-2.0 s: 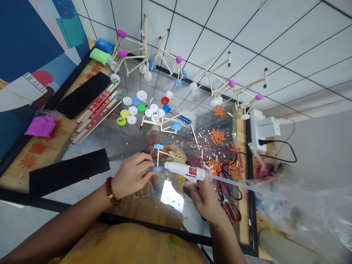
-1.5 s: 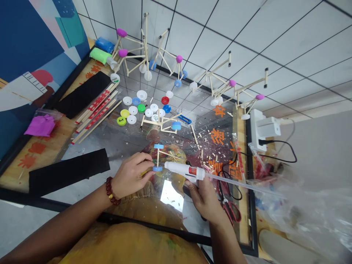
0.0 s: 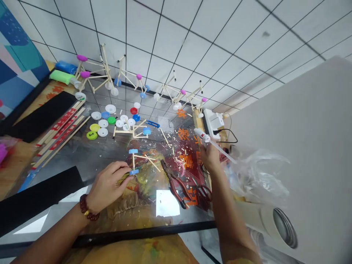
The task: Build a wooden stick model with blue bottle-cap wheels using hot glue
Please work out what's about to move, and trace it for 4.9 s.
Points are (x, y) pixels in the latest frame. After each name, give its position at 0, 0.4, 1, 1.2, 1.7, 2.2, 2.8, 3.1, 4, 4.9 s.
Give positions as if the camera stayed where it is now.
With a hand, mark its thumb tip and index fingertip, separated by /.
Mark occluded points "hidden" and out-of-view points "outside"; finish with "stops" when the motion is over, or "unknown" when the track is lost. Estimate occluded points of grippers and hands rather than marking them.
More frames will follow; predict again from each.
short wooden stick: (154, 164) (154, 164) (154, 164) (154, 164) (156, 173) (144, 166) (143, 166) (142, 166) (145, 164) (145, 164)
right hand: (200, 144)/(202, 137) (194, 139)/(197, 135) (185, 164)/(183, 164) (159, 169)/(159, 168) (166, 177)/(166, 181) (158, 165)/(149, 163) (158, 165)/(148, 163) (157, 165)/(147, 163) (156, 161)/(154, 158) (158, 157)/(148, 156)

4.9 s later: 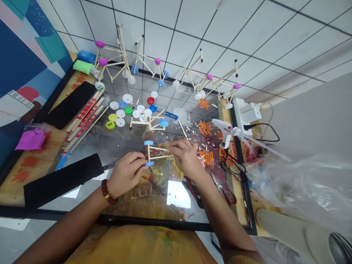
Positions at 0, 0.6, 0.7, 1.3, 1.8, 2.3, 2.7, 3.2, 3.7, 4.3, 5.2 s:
right hand: (175, 151)/(165, 149) (175, 151)/(165, 151) (175, 151)/(165, 151) (172, 154)/(169, 152) (172, 154)/(169, 152) (172, 154)/(168, 151) (168, 156)/(165, 152) (162, 158)/(156, 157) (163, 158)/(156, 157) (175, 151)/(168, 149) (172, 153)/(168, 154)

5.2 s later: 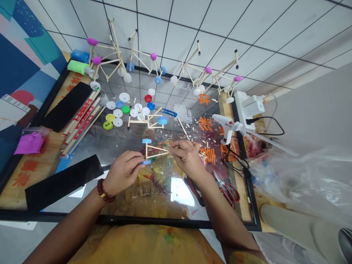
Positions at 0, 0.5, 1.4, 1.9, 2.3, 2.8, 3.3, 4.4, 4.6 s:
white hot glue gun: (227, 125) (227, 125) (227, 125) (231, 126) (236, 127) (222, 144) (214, 131) (213, 134) (213, 134)
left hand: (142, 164)/(146, 162) (143, 165)/(144, 161) (140, 163)/(143, 159) (125, 157)/(130, 156) (137, 181)/(145, 178) (151, 184)/(156, 185) (141, 164)/(138, 159) (143, 163)/(147, 160) (142, 164)/(147, 161)
right hand: (171, 151)/(167, 152) (171, 151)/(167, 150) (190, 152)/(190, 153) unknown

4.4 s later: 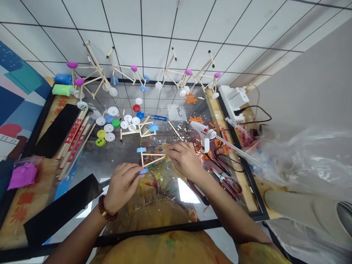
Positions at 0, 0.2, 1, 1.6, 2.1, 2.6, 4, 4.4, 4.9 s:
left hand: (141, 175)/(145, 170) (140, 176)/(145, 171) (142, 176)/(142, 172) (140, 175)/(143, 173) (141, 175)/(143, 172) (140, 176)/(143, 173) (141, 178)/(142, 173) (137, 177)/(136, 171) (136, 176)/(138, 176)
right hand: (171, 155)/(166, 155) (170, 154)/(165, 155) (168, 154)/(167, 155) (168, 155)/(166, 156) (167, 157)/(165, 157) (167, 157)/(165, 158) (169, 157)/(167, 153) (208, 150)/(213, 144) unknown

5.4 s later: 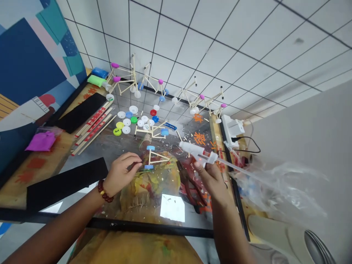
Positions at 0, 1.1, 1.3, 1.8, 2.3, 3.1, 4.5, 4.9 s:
white hot glue gun: hidden (170, 156) (169, 156) (166, 158) (173, 165) (172, 165) (171, 164) (178, 167)

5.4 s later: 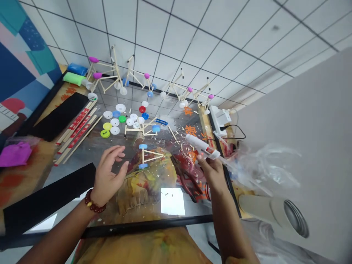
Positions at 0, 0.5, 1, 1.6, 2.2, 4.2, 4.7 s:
white hot glue gun: (203, 147) (205, 137) (199, 140) stops
thin wooden stick: (173, 135) (173, 135) (173, 135) (173, 135) (171, 131) (164, 181) hidden
left hand: (126, 161)/(126, 148) (128, 161)/(128, 149) (128, 158)/(125, 147) (129, 127)/(125, 121) (128, 125)/(129, 122) (160, 183)/(167, 183) unknown
right hand: (197, 154)/(194, 150) (202, 140)/(203, 135) (210, 142)/(208, 134) (178, 140)/(175, 140) (176, 135)/(175, 136) (198, 181)/(198, 179) (188, 187)/(190, 190)

